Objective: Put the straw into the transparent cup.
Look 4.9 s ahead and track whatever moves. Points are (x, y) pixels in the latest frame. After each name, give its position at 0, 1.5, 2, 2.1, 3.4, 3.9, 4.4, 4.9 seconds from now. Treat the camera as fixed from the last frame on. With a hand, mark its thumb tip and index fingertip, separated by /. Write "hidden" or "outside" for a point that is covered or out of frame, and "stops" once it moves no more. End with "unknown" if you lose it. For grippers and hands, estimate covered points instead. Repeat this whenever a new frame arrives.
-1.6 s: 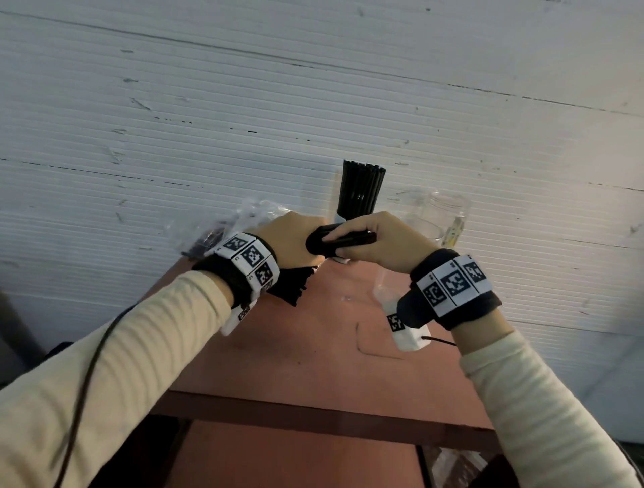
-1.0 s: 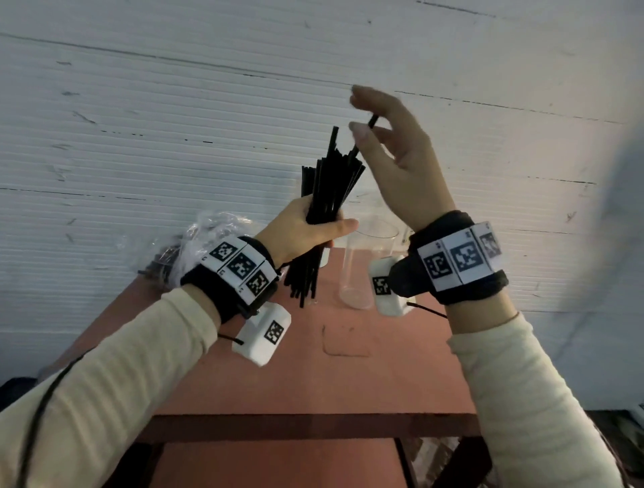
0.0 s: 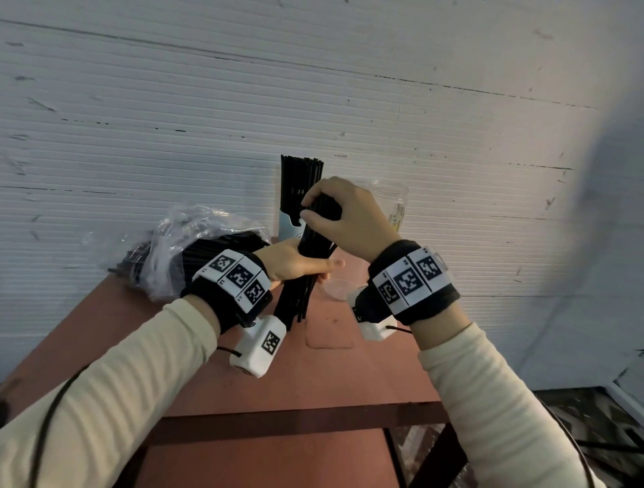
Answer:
bundle of black straws: (308, 258) (399, 160) (347, 227) (345, 230) (320, 231) stops
bundle of black straws: hidden hidden hidden hidden hidden (200, 250) (224, 242) (263, 247)
left hand: (347, 265)/(333, 272) (372, 242)/(336, 198) (365, 245)/(346, 212) (365, 245)/(347, 213) (170, 237)/(186, 222) (171, 232)/(184, 210) (184, 239)/(190, 207) (256, 264)/(255, 251)
right hand: (307, 211)/(305, 205) (397, 141)/(407, 147) (331, 212)/(354, 219) (332, 214)/(351, 221) (190, 272)/(183, 250) (201, 255)/(178, 249) (236, 254)/(217, 245) (267, 255)/(247, 246)

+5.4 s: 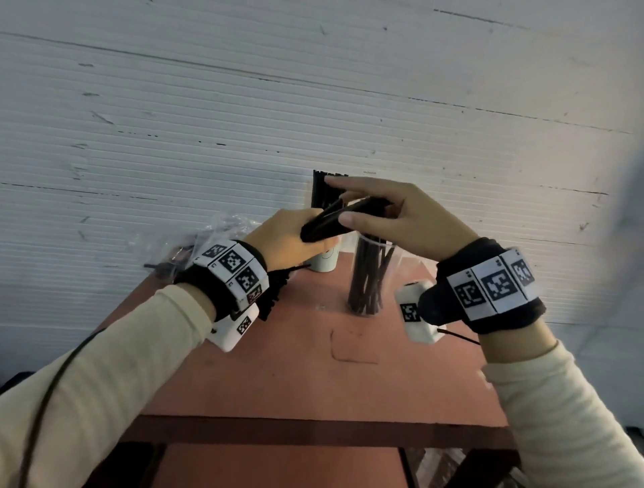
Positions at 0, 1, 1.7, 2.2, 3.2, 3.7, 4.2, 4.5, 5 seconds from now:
bundle of black straws: (327, 222) (335, 268) (348, 261) (437, 198) (385, 240) (381, 250) hidden hidden hidden
left hand: (337, 237)/(331, 235) (369, 268)/(365, 267) (379, 295)/(363, 306) (409, 264)/(374, 212) (394, 258)/(374, 223) (395, 259)/(376, 224) (393, 261)/(372, 221) (327, 235)/(335, 206) (235, 258)/(239, 232)
right hand: (341, 213)/(326, 179) (330, 221)/(324, 203) (360, 230)/(372, 195) (415, 192)/(421, 194) (381, 198)/(392, 202) (388, 184)/(380, 170) (380, 195)/(371, 186) (370, 188)/(364, 186) (237, 270)/(235, 269)

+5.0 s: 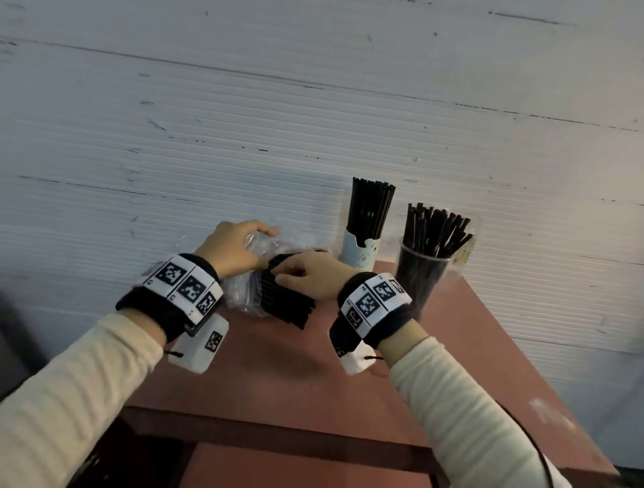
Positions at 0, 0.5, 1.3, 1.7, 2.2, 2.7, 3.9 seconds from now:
bundle of black straws: hidden hidden (280, 266) (310, 263) (355, 252) (400, 248) (373, 285)
left hand: (275, 264)/(280, 238) (252, 250)/(268, 225) (254, 254)/(269, 226) (299, 284)/(304, 233) (349, 267)/(355, 258) (423, 277)/(412, 274) (405, 295)/(385, 316)
right hand: (277, 276)/(274, 275) (265, 283)/(253, 269) (288, 279)/(263, 266) (332, 282)/(303, 269) (370, 263)/(349, 228) (412, 177)/(403, 163) (371, 246)/(371, 215)

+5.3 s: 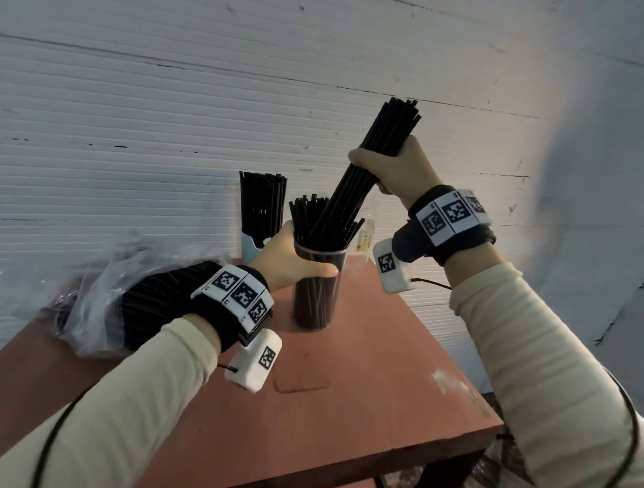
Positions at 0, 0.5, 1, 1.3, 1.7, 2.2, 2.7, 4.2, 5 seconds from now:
bundle of black straws: (360, 179) (328, 243) hidden hidden hidden hidden hidden hidden hidden
bundle of black straws: hidden hidden hidden hidden hidden hidden hidden (154, 291) (226, 280)
left hand: (336, 268)/(313, 224) (335, 269)/(312, 230) (336, 268)/(311, 230) (335, 268)/(313, 231) (336, 267)/(312, 226) (235, 255)/(254, 231) (123, 293)/(139, 262) (103, 281)/(127, 246) (234, 313)/(231, 272)
right hand: (351, 156)/(368, 158) (308, 207)/(334, 158) (314, 199)/(308, 186) (302, 196)/(289, 183) (322, 212)/(311, 197) (277, 229)/(273, 231) (141, 308)/(147, 299) (165, 307)/(138, 302) (249, 302)/(217, 295)

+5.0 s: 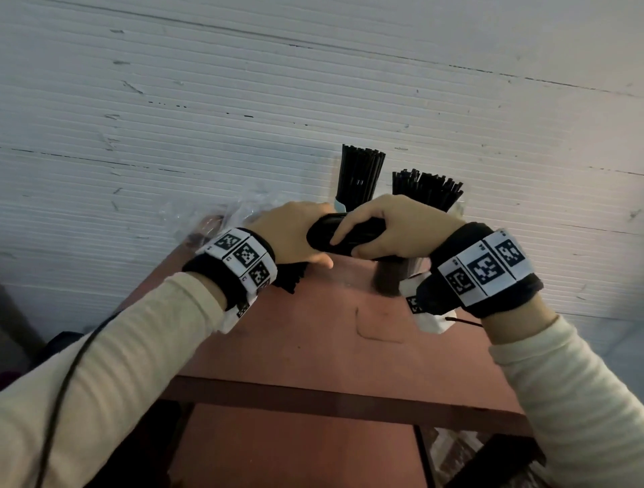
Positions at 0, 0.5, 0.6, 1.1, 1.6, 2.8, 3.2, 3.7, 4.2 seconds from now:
bundle of black straws: (334, 232) (359, 207) (365, 207) (351, 249) (353, 249) (478, 145) (484, 145) (422, 205) (413, 229)
left hand: (334, 262)/(334, 229) (374, 235)/(358, 235) (385, 237)/(371, 238) (382, 258)/(382, 252) (393, 250)/(372, 269) (423, 249)/(388, 183) (427, 245)/(403, 197) (418, 244)/(403, 199) (417, 244)/(403, 201)
right hand: (355, 251)/(331, 240) (396, 162)/(387, 133) (395, 140)/(385, 117) (349, 194)/(347, 176) (354, 205)/(367, 164) (481, 111)/(492, 112) (494, 105)/(503, 108) (407, 181)/(423, 179) (427, 183)/(419, 167)

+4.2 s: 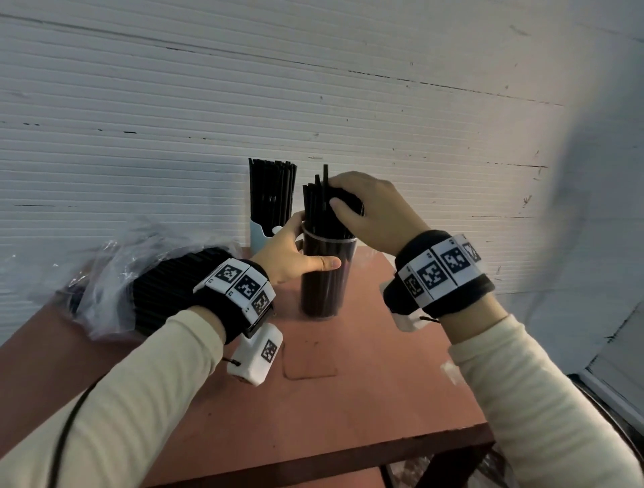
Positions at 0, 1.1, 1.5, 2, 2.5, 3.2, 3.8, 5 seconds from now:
bundle of black straws: hidden hidden hidden hidden (175, 278) (253, 264) (279, 258) (306, 269)
left hand: (337, 262)/(319, 216) (225, 232)/(245, 208) (148, 276)/(159, 242) (123, 264)/(131, 221) (130, 270)/(135, 229) (258, 280)/(251, 266) (322, 262)/(312, 269) (339, 306)/(329, 326)
right hand: (335, 197)/(326, 179) (261, 214)/(246, 212) (154, 299)/(153, 284) (154, 304)/(143, 296) (186, 290)/(158, 290) (258, 286)/(228, 282) (268, 187)/(250, 174) (275, 281)/(279, 265)

